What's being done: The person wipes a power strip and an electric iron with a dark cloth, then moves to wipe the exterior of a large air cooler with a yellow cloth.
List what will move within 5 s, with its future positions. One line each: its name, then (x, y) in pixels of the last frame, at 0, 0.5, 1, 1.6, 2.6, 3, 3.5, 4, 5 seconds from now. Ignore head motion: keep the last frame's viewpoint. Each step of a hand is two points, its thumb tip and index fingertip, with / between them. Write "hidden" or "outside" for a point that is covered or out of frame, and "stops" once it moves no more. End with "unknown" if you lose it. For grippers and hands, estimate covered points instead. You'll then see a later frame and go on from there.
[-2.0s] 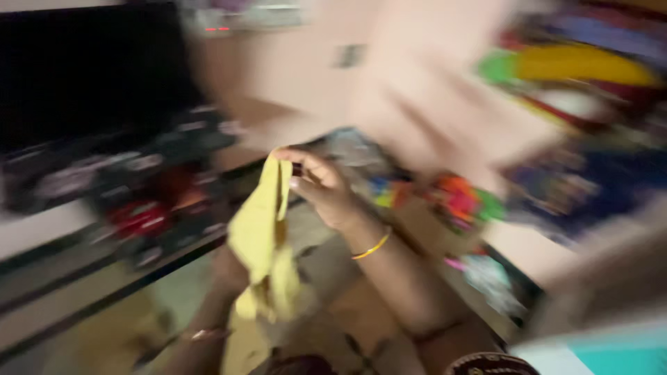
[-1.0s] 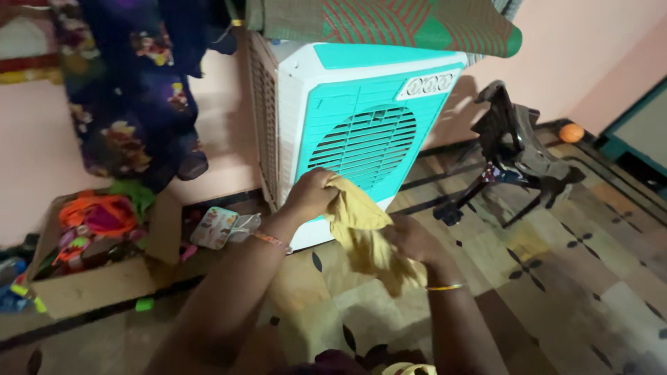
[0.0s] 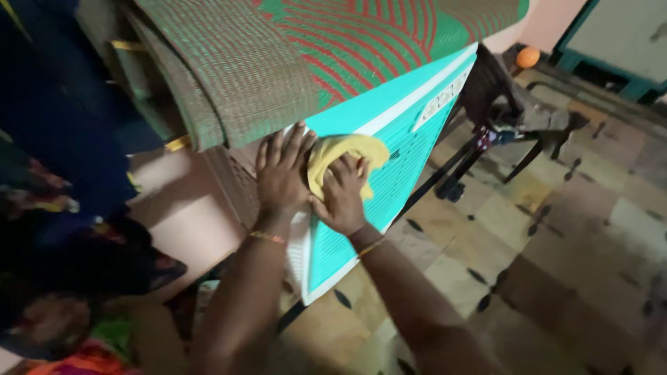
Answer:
yellow cloth: (344, 158) (359, 160) (346, 172) (394, 140) (421, 86) (395, 126) (416, 117) (435, 86) (412, 128)
folded green and red woven mat: (313, 52) (313, 52) (313, 52) (313, 52) (296, 10) (299, 23) (287, 27) (297, 50) (297, 50)
left hand: (315, 153)/(311, 129) (312, 159)/(311, 134) (311, 159)/(308, 136) (386, 141)/(384, 130) (368, 39)/(373, 23) (373, 58)/(389, 39) (375, 46)/(389, 28) (399, 94)/(406, 68) (350, 148)/(351, 134)
right hand: (316, 200)/(327, 174) (346, 181)/(348, 164) (334, 197)/(332, 179) (349, 167)/(350, 134) (371, 85)/(375, 62) (389, 97)/(384, 72) (387, 156)/(377, 130) (408, 108)/(415, 86) (413, 124)/(423, 100)

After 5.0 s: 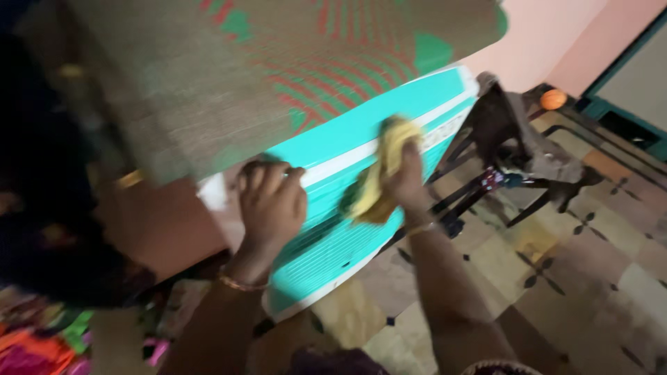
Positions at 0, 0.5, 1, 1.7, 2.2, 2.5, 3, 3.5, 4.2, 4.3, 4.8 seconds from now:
yellow cloth: (386, 167) (264, 192) (278, 204) (396, 163) (416, 154) (418, 151) (447, 125) (436, 149) (409, 176) (408, 177) (420, 162)
left hand: (298, 184)/(300, 170) (204, 206)/(196, 182) (234, 201)/(208, 173) (349, 180)/(344, 157) (351, 169)/(344, 142) (349, 170)/(342, 144) (348, 171)/(341, 145) (347, 173)/(338, 148) (349, 173)/(343, 138) stops
right hand: (387, 163)/(401, 139) (271, 234)/(252, 211) (277, 233)/(268, 222) (387, 168)/(389, 142) (421, 151)/(423, 133) (426, 157)/(428, 140) (440, 131)/(446, 120) (440, 151)/(445, 140) (413, 145)/(424, 142) (423, 143)/(424, 143) (417, 148)/(426, 141)

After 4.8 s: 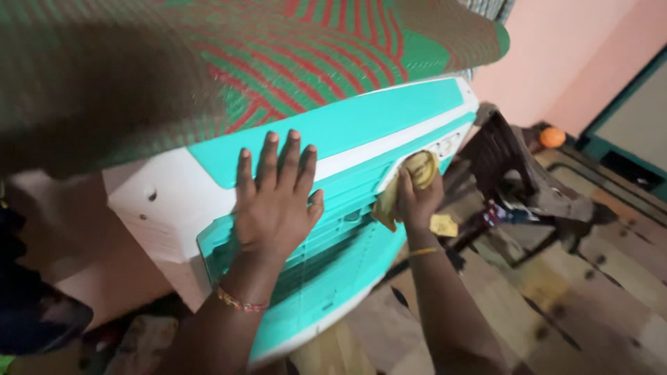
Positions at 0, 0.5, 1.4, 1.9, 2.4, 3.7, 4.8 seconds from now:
yellow cloth: (411, 182) (379, 205) (287, 239) (221, 258) (216, 248) (212, 278) (224, 293)
left hand: (318, 188)/(309, 146) (296, 235)/(295, 204) (239, 275)/(179, 268) (236, 276)/(156, 276) (239, 281)/(159, 273) (239, 300)/(172, 288) (240, 299)/(171, 291)
right hand: (407, 166)/(418, 158) (383, 204)/(387, 194) (256, 253)/(262, 231) (191, 282)/(185, 253) (194, 270)/(185, 248) (197, 298)/(185, 279) (216, 311)/(206, 288)

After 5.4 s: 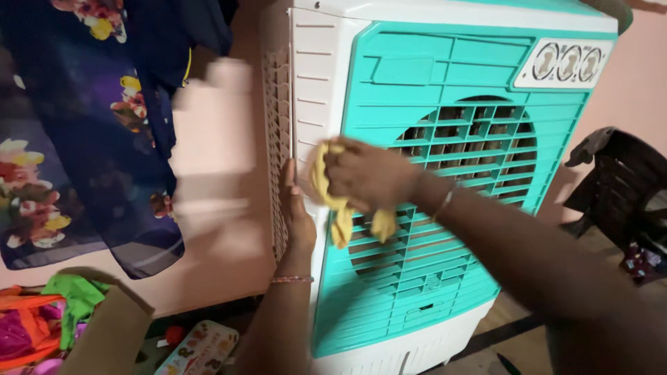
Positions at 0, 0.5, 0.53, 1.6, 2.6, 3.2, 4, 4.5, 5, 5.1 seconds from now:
yellow cloth: (342, 190) (363, 198) (366, 197) (430, 184) (514, 180) (473, 174) (487, 178) (507, 200) (479, 201) (452, 206)
left hand: (294, 185)/(289, 159) (322, 170)/(293, 149) (329, 169)/(297, 145) (371, 167)/(348, 127) (425, 184)/(433, 156) (422, 178)/(425, 153) stops
right hand: (338, 196)/(334, 185) (349, 241)/(339, 227) (355, 236)/(347, 223) (423, 180)/(434, 157) (458, 194)/(466, 176) (455, 189)/(458, 172) (473, 192)/(478, 181) (503, 196)/(514, 179) (461, 203)/(464, 197) (452, 208)/(455, 201)

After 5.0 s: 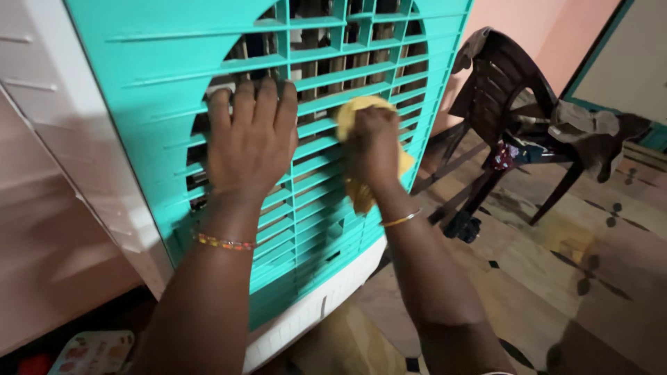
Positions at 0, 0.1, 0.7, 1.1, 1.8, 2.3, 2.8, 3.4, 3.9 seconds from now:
yellow cloth: (370, 135) (341, 146) (316, 173) (247, 205) (284, 205) (261, 223) (269, 233) (287, 211) (325, 198)
left hand: (289, 117)/(286, 84) (290, 115)/(285, 82) (200, 201)/(117, 167) (201, 204)/(90, 173) (180, 213)/(82, 196) (180, 214)/(95, 197) (179, 217)/(95, 199) (179, 218)/(105, 202) (292, 187)/(293, 165)
right hand: (350, 140)/(353, 133) (341, 148)/(343, 140) (304, 187)/(301, 180) (248, 212)/(243, 201) (252, 227)/(242, 197) (238, 253)/(228, 221) (230, 249)/(225, 236) (283, 248)/(277, 234) (323, 203)/(315, 181)

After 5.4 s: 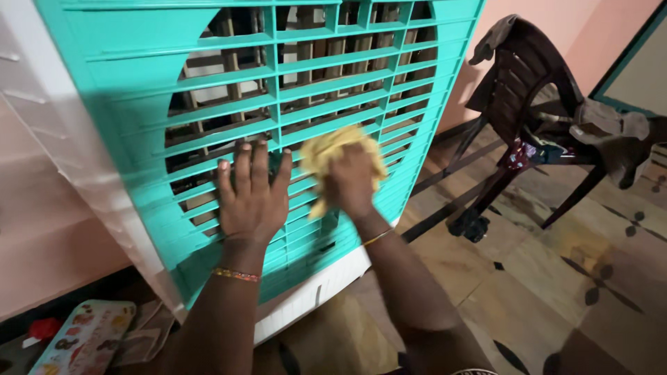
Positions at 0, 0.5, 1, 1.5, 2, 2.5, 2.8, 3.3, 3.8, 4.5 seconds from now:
yellow cloth: (340, 158) (396, 152) (422, 136) (429, 147) (392, 153) (425, 164) (402, 166) (408, 162) (421, 170) (344, 212)
left hand: (281, 173)/(284, 151) (289, 176)/(284, 154) (288, 175)/(284, 154) (289, 175)/(283, 154) (288, 175)/(284, 155) (290, 178)/(287, 155) (289, 178)/(284, 156) (289, 174)/(285, 153) (284, 176)/(283, 152) (243, 217)/(214, 189)
right hand: (329, 181)/(333, 170) (403, 141)/(402, 122) (410, 133)/(417, 114) (414, 140)/(414, 134) (380, 166)/(384, 153) (401, 158)/(403, 157) (390, 165)/(397, 151) (397, 158)/(402, 138) (395, 178)/(397, 180) (332, 217)/(336, 213)

